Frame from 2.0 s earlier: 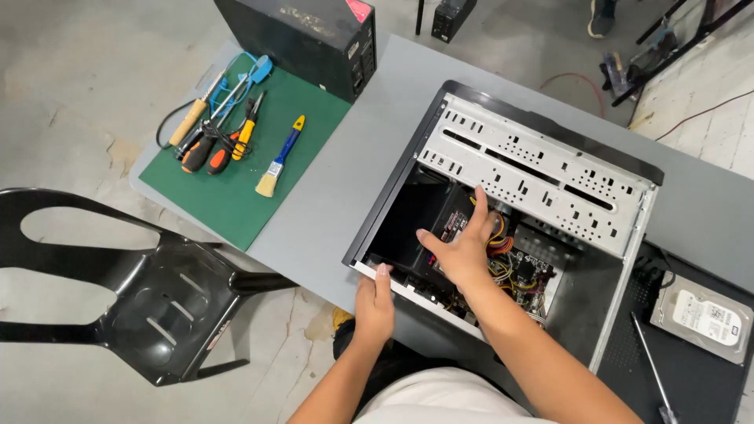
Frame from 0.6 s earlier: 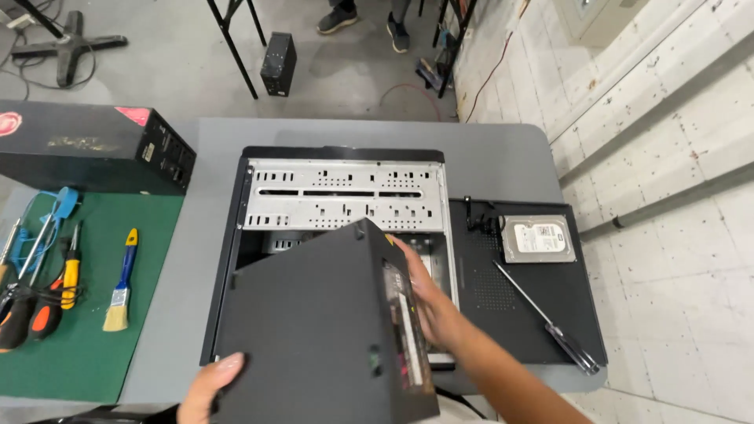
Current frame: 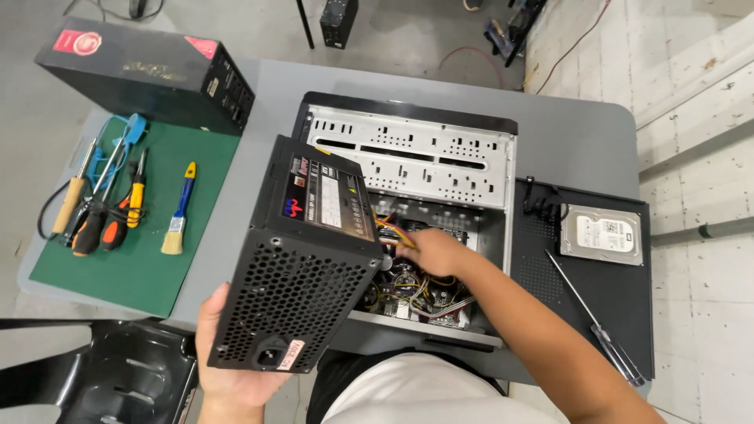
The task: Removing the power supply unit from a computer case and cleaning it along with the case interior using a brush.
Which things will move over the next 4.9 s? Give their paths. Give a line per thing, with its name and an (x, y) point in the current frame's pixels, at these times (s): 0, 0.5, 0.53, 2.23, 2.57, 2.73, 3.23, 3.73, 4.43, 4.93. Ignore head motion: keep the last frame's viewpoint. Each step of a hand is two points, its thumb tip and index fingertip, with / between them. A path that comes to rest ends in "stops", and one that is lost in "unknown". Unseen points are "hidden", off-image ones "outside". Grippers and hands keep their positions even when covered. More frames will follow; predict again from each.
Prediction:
black power supply unit with cables: (304, 257) (326, 263) (327, 264) hidden hidden hidden (151, 158) (106, 170) (180, 172) (180, 176)
left hand: (226, 287)/(264, 272) (251, 289)/(296, 276) (254, 288)/(299, 275) unknown
right hand: (406, 253)/(404, 258) (425, 263)/(423, 252) (424, 267)/(423, 251) (401, 277)/(394, 254) (381, 272)/(375, 240) (373, 251)/(364, 222) (373, 256)/(357, 251) (348, 255)/(348, 249) (350, 231)/(349, 233) (356, 229)/(355, 237)

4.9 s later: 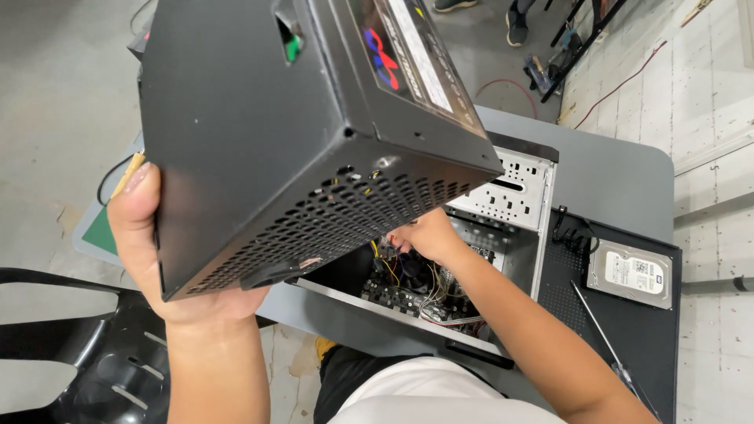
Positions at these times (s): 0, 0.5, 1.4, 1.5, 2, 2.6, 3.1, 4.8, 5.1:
black power supply unit with cables: (306, 139) (309, 144) (313, 148) (315, 147) (320, 142) (311, 147) (299, 146) (269, 151) (320, 82)
left hand: (148, 174)/(183, 177) (162, 179)/(215, 136) (175, 189)/(224, 143) (175, 188)/(226, 144) (193, 186)/(245, 146) (188, 192)/(238, 151) (179, 200)/(224, 162) (154, 218)/(172, 155) (238, 142)/(287, 69)
right hand: (394, 230)/(392, 238) (399, 245)/(408, 244) (431, 240)/(446, 242) (430, 241)/(445, 244) (431, 254)/(427, 255) (423, 264)/(424, 271) (418, 266)/(424, 273) (506, 163)/(503, 155) (627, 270)/(618, 281)

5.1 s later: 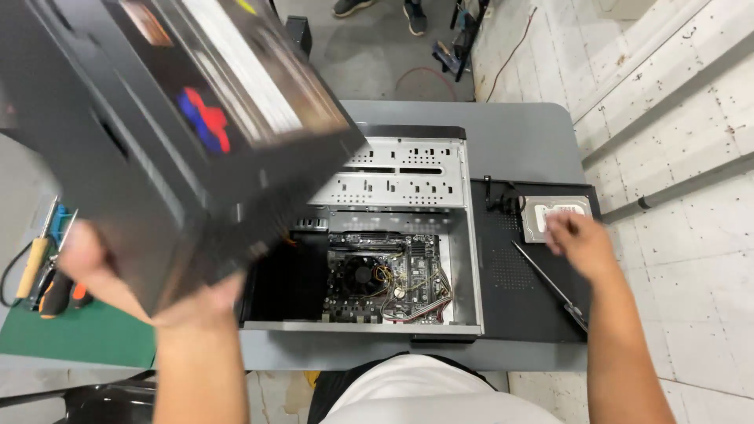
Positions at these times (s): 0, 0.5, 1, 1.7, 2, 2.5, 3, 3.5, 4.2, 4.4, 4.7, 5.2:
black power supply unit with cables: (177, 130) (335, 170) (251, 60) (340, 148) (325, 156) (333, 152) stops
blue and yellow paintbrush: hidden hidden (150, 251) (150, 251) (150, 251) (153, 241) (312, 253) (404, 100) (385, 114) (381, 126) (368, 132) (378, 96)
left hand: (75, 222)/(110, 132) outside (185, 126)/(185, 112) (302, 160)/(280, 126) (230, 174)/(238, 159) (158, 264)/(140, 258) (291, 281)/(299, 263) (305, 190)/(280, 151) (311, 196)/(283, 154) stops
right hand: (550, 221)/(546, 233) (580, 296)/(580, 287) (560, 256)/(555, 249) (369, 150)/(378, 143) (336, 142)/(370, 142) (373, 191)/(396, 171) (279, 246)/(279, 230) (389, 111)/(391, 122) (374, 153)/(390, 151) (371, 164)/(384, 161) (353, 167)/(367, 167) (344, 142)/(346, 139)

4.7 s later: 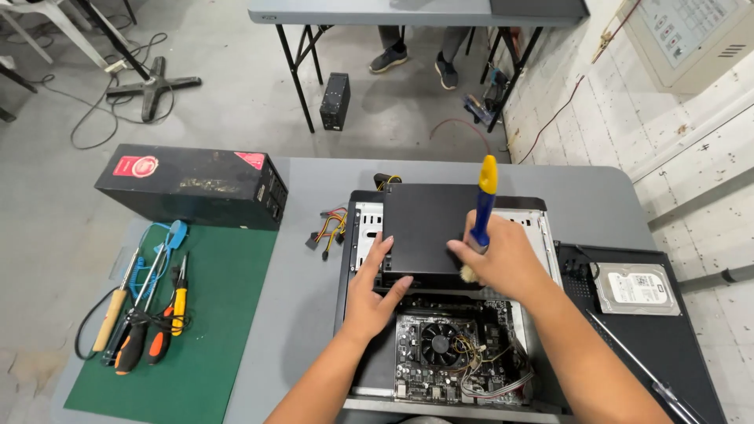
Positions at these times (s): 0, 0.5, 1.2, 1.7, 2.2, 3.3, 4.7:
blue and yellow paintbrush: (481, 220) (500, 191) (397, 231) (392, 244) (397, 261) (426, 167) (486, 178)
right hand: (455, 249)/(469, 248) (450, 226)/(449, 222) (393, 270)/(385, 257) (391, 262)/(387, 252) (393, 276)/(391, 267) (406, 193)/(395, 178) (482, 201)/(488, 194)

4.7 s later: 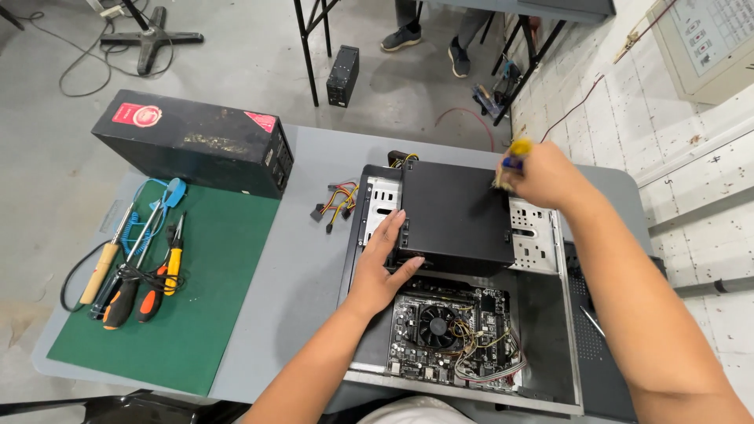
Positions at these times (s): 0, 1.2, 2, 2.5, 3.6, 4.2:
blue and yellow paintbrush: (512, 163) (527, 218) (515, 177) (443, 177) (414, 208) (437, 163)
right hand: (502, 186)/(508, 180) (506, 239)/(505, 228) (505, 232)/(515, 230) (411, 220)/(410, 204) (392, 224)/(404, 216) (402, 172)/(419, 172)

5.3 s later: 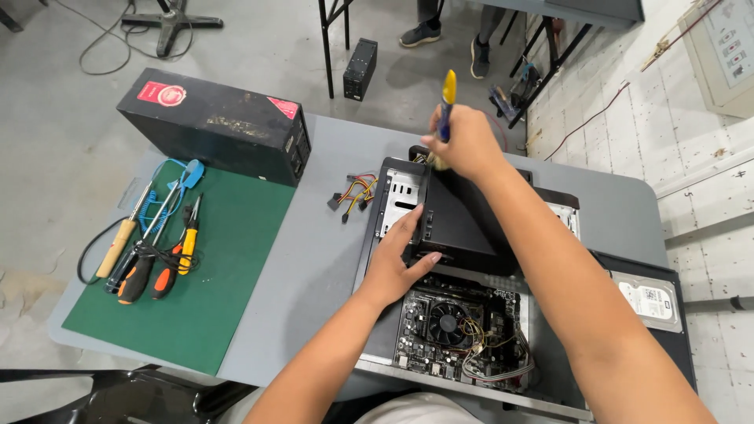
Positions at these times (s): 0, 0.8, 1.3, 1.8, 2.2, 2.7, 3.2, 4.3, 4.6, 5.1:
blue and yellow paintbrush: (445, 120) (472, 99) (435, 111) (411, 110) (411, 153) (461, 247) (618, 380) (471, 326) (414, 325) (462, 321)
left hand: (438, 253)/(422, 202) (439, 253)/(423, 202) (439, 252)/(423, 203) (440, 254)/(423, 205) (441, 254)/(421, 207) (433, 258)/(419, 203) (449, 222)/(457, 192) (421, 228)/(438, 204) (428, 231)/(439, 204) (426, 233)/(436, 207)
right hand: (428, 140)/(434, 134) (446, 158)/(440, 148) (435, 157)/(433, 152) (434, 165)/(435, 166) (433, 218)/(431, 207) (441, 257)/(433, 234) (560, 325)/(568, 316) (463, 353)/(453, 348) (410, 344)/(407, 339) (455, 333)/(441, 332)

